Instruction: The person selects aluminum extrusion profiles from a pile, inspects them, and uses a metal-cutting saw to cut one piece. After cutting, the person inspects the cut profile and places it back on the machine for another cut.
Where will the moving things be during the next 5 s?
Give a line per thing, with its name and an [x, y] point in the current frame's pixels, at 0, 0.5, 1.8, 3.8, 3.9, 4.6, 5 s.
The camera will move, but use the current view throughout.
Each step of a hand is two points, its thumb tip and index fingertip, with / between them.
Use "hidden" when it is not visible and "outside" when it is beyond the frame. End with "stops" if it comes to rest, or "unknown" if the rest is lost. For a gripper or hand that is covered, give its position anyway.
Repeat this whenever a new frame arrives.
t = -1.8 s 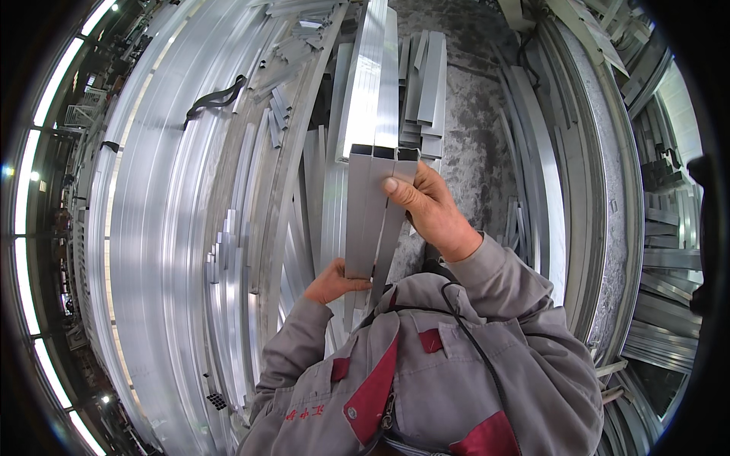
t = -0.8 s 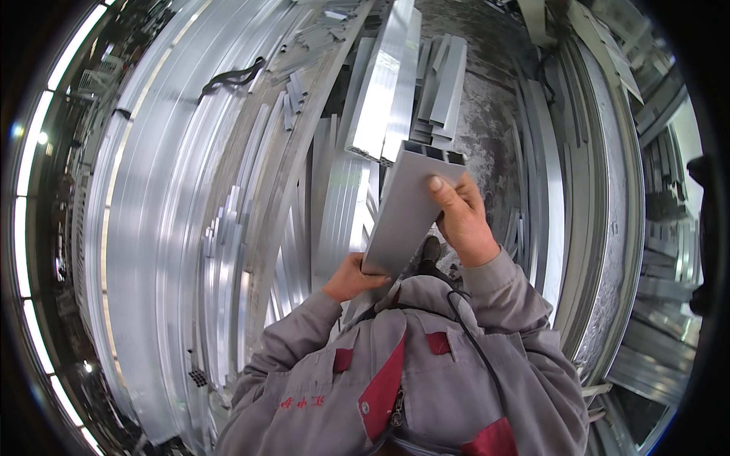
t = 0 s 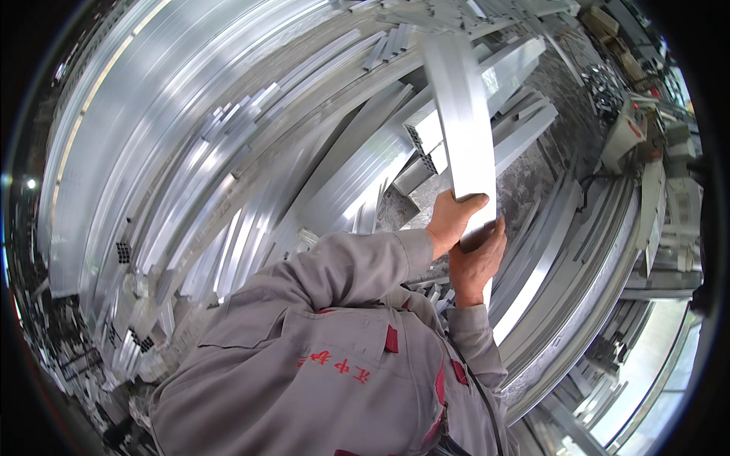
bundle of silver aluminum tube profiles: [470, 171] [460, 246] [534, 298] [646, 107] stops
left hand: [485, 199]/[482, 194] [444, 192]/[436, 196] [510, 199]/[508, 202] [638, 94]/[646, 98] [637, 94]/[645, 97] [642, 95]/[648, 98] [648, 100]/[652, 105]
right hand: [456, 234]/[500, 217] [458, 275]/[481, 249] [514, 318]/[529, 324] [651, 126]/[654, 121] [651, 124]/[654, 120] [650, 118]/[655, 119] [650, 113]/[655, 115]

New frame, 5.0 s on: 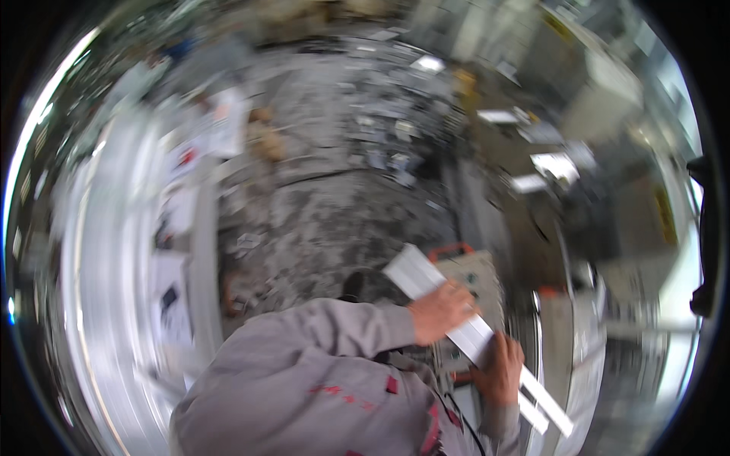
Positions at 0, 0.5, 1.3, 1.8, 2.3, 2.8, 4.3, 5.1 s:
bundle of silver aluminum tube profiles: [476, 339] [459, 310] [572, 183] [567, 154] [564, 158] stops
left hand: [455, 322]/[475, 308] [450, 279]/[476, 274] [518, 194]/[535, 183] [544, 145]/[557, 134] [548, 139]/[556, 132] [549, 140]/[556, 131] [558, 154]/[558, 150] [559, 158]/[562, 153]
right hand: [475, 368]/[499, 332] [448, 338]/[485, 303] [568, 206]/[588, 186] [567, 175]/[580, 162] [568, 180]/[578, 167] [566, 178]/[572, 157] stops

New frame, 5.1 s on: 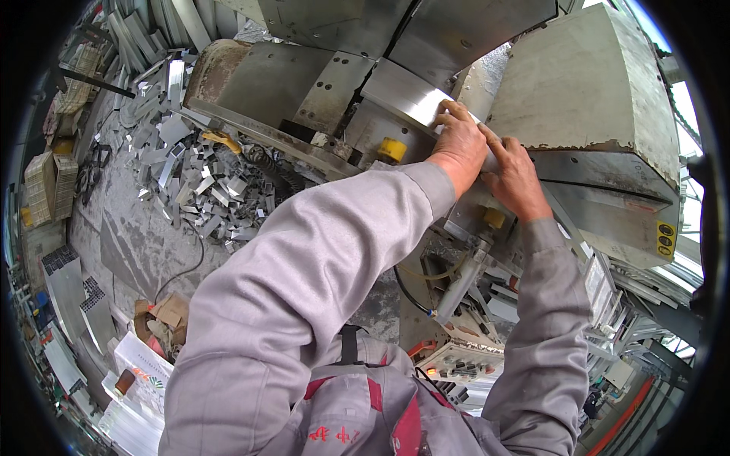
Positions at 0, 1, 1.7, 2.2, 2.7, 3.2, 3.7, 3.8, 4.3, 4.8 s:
bundle of silver aluminum tube profiles: [459, 125] [496, 162] [505, 163] [506, 163] [499, 156] [521, 198] stops
left hand: [465, 145]/[462, 122] [456, 137]/[451, 119] [442, 118]/[444, 109] [442, 117]/[445, 109] [447, 120]/[447, 112] [458, 214]/[472, 197] [284, 339]/[283, 332] [273, 341]/[272, 334] [305, 339]/[303, 330] [293, 340]/[290, 330]
right hand: [494, 175]/[482, 127] [493, 342]/[501, 333] [425, 381]/[445, 375] [435, 371]/[442, 373] [438, 367]/[440, 371] [408, 383]/[417, 377] [450, 376]/[470, 373] [451, 374]/[473, 370] [454, 371]/[473, 361] [451, 372]/[472, 359]

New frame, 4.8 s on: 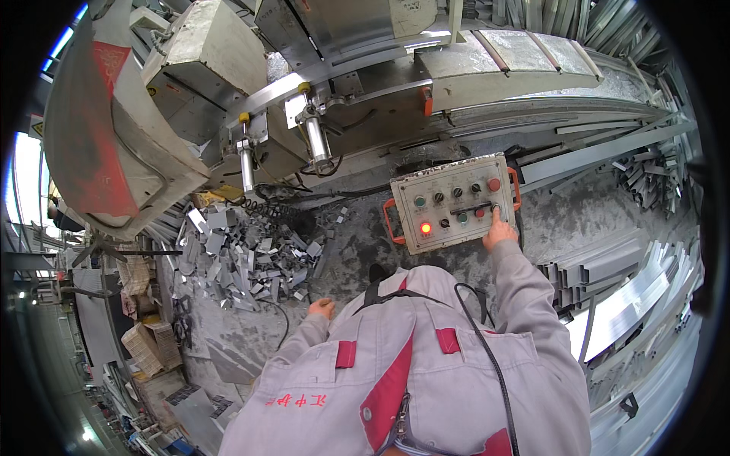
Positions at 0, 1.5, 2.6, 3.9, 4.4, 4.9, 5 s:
left hand: [335, 302]/[331, 298] [340, 308]/[337, 304] [340, 309]/[337, 307] stops

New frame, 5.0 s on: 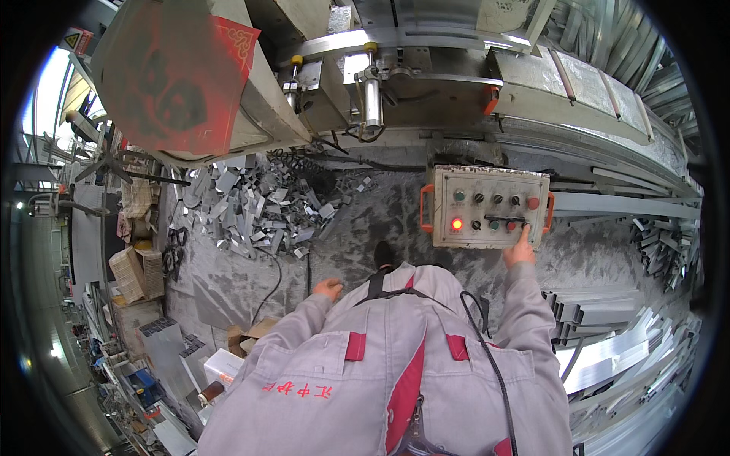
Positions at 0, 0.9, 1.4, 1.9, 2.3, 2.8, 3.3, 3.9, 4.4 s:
bundle of silver aluminum tube profiles: [376, 38] [376, 38] [376, 38] [376, 38] [386, 40] [409, 38] [456, 91] [560, 253] [529, 378]
left hand: [342, 285]/[338, 281] [347, 300]/[343, 295] [351, 269]/[348, 262] [350, 110]/[349, 97] [340, 61]/[346, 37] [336, 53]/[344, 34] [377, 137]/[371, 99] [396, 229]/[411, 196] [385, 228]/[407, 208]
right hand: [510, 248]/[531, 223] [474, 218]/[473, 227] [472, 219]/[471, 228] [478, 225]/[476, 233] [479, 230]/[475, 236] [471, 241]/[477, 246] [430, 147]/[443, 135] [557, 249]/[561, 239] [518, 385]/[532, 383]

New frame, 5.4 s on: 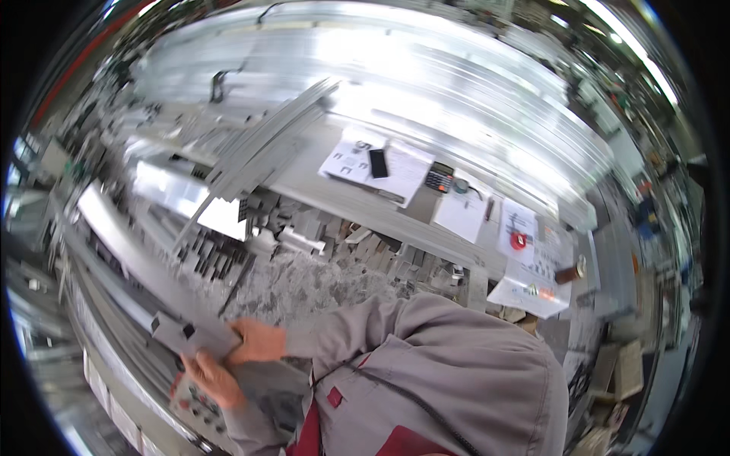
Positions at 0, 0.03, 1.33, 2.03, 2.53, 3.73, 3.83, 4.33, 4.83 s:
bundle of silver aluminum tube profiles: [182, 313] [186, 319] [214, 353] [208, 367] [203, 374] [209, 389] [223, 389] [221, 407] outside
left hand: [194, 352]/[186, 340] [197, 349]/[192, 340] [212, 372]/[204, 356] [209, 383]/[203, 367] [201, 383]/[198, 371] [157, 393]/[152, 385] [143, 396]/[139, 385] [151, 437]/[149, 424] outside
right hand: [231, 363]/[222, 342] [234, 359]/[229, 338] [231, 375]/[220, 362] [229, 387]/[217, 374] [240, 387]/[229, 378] [270, 379]/[259, 378] [263, 377]/[253, 375] [247, 392]/[239, 385] [253, 438]/[257, 437]

